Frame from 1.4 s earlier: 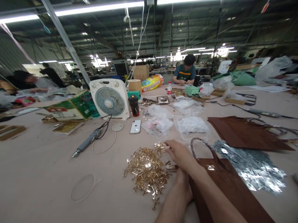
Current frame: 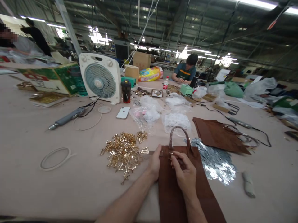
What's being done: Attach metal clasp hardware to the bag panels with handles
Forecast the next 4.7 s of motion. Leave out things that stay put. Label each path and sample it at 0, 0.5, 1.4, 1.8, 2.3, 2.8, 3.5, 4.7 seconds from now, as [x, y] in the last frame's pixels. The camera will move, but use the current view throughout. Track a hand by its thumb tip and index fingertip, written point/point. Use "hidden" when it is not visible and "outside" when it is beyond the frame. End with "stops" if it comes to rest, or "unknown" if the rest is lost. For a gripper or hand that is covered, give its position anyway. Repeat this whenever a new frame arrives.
brown bag panel with handle: [183, 189] [183, 188] [181, 179] [175, 177] [177, 178] [180, 178] [180, 187] [180, 187]
small gold metal fitting: [171, 155] [169, 155] [165, 156] [164, 157] [164, 157] [164, 157] [164, 157] hidden
small gold metal fitting: hidden hidden hidden hidden hidden [148, 139] [194, 149] [188, 157]
left hand: [162, 145]/[173, 152] [162, 145]/[170, 148] [162, 147]/[166, 149] [162, 145]/[171, 151] unknown
right hand: [173, 158]/[173, 154] [171, 159]/[170, 155] [166, 159]/[165, 154] [178, 155]/[175, 151] [146, 149]/[144, 149] [148, 139]/[148, 140] [197, 152]/[194, 148] [190, 158]/[187, 157]

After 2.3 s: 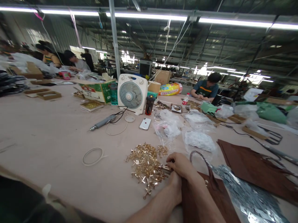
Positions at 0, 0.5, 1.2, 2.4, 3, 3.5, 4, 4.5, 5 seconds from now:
brown bag panel with handle: [209, 208] [212, 210] [214, 220] [214, 220] [209, 222] outside outside outside outside
small gold metal fitting: hidden [173, 154] [227, 178] [220, 187] [250, 194] [247, 193] [247, 195] [232, 188] [221, 183]
right hand: [169, 165]/[166, 164] [175, 155]/[173, 156] [231, 183]/[225, 176] [223, 188]/[217, 185] [255, 195]/[252, 197] [252, 194]/[250, 197] [254, 195]/[249, 196] [221, 189]/[220, 190] [223, 183]/[219, 184]

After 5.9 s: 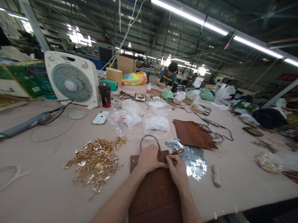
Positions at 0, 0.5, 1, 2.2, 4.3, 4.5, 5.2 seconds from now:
brown bag panel with handle: [154, 192] [152, 191] [153, 185] [161, 186] [162, 211] [157, 209] [154, 201]
left hand: [169, 164]/[158, 154] [165, 164]/[158, 154] [167, 166]/[160, 153] [151, 146]/[156, 139] unknown
right hand: [167, 157]/[167, 158] [166, 156]/[166, 157] [171, 156]/[177, 150] [176, 155]/[182, 150] outside/[146, 196] [160, 219]/[169, 191] [181, 176]/[172, 177]

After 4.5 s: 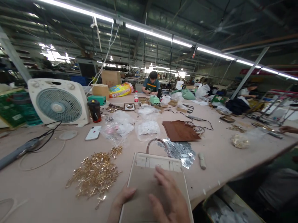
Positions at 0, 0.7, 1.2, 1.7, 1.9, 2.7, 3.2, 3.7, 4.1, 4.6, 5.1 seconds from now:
brown bag panel with handle: [156, 195] [151, 193] [152, 198] [151, 193] [150, 194] [144, 201] [145, 200] [145, 200] [145, 199] [151, 186] [157, 185]
left hand: [134, 190]/[144, 177] [132, 183]/[119, 167] [135, 188]/[132, 170] [151, 172]/[150, 166] [152, 172]/[149, 165] [148, 167]/[150, 165] [147, 166]/[150, 165] [148, 163]/[149, 165] [148, 162]/[148, 165] [149, 162]/[150, 163] [153, 173]/[152, 159]
right hand: [156, 195]/[159, 173] [171, 166]/[165, 169] [166, 166]/[170, 156] [165, 166]/[168, 157] [164, 166]/[170, 156] [153, 169]/[150, 165] [153, 168]/[150, 165] [153, 168]/[150, 165] [153, 168]/[150, 164] [155, 169]/[152, 162] [186, 154]/[184, 150]

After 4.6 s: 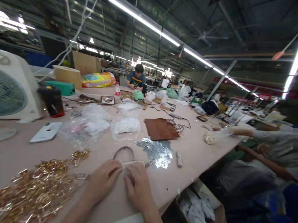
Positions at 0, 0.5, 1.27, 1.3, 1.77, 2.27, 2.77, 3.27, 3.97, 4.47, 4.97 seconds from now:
brown bag panel with handle: [119, 201] [127, 197] [119, 217] [119, 217] [119, 217] [119, 217] [123, 207] [122, 208] [123, 210] stops
small silver backing plate: hidden hidden hidden hidden hidden hidden [167, 148] [161, 153] [142, 167] [138, 171] [137, 171]
left hand: [121, 169]/[122, 170] [125, 182]/[126, 165] unknown
right hand: [128, 177]/[124, 170] [164, 156]/[163, 151] [164, 151]/[164, 151] [165, 151]/[164, 151] [170, 151]/[168, 147] [167, 151]/[166, 148] [166, 150]/[166, 148] [160, 156]/[160, 152] [145, 165]/[143, 163] [141, 169]/[139, 167] [139, 169]/[139, 167]

